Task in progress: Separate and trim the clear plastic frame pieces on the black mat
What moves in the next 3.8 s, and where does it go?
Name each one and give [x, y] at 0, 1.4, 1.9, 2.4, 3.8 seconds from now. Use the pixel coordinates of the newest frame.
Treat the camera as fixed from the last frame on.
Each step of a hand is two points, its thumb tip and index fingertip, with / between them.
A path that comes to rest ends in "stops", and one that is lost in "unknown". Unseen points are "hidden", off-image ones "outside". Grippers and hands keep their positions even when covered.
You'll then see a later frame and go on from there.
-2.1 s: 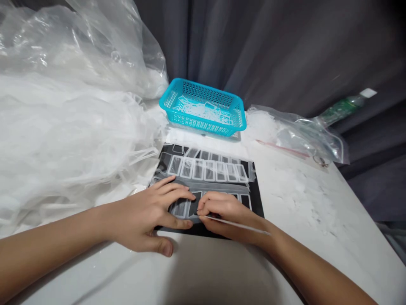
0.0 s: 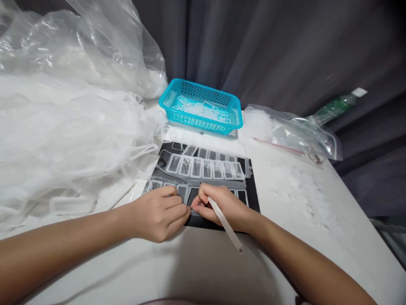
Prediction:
white pen-style craft knife: [223, 221] hidden [215, 197] [210, 200] [224, 207]
left hand: [188, 215]/[185, 217] [154, 230]/[179, 206] [145, 245]/[179, 218] [146, 245]/[178, 218] [136, 234]/[156, 218]

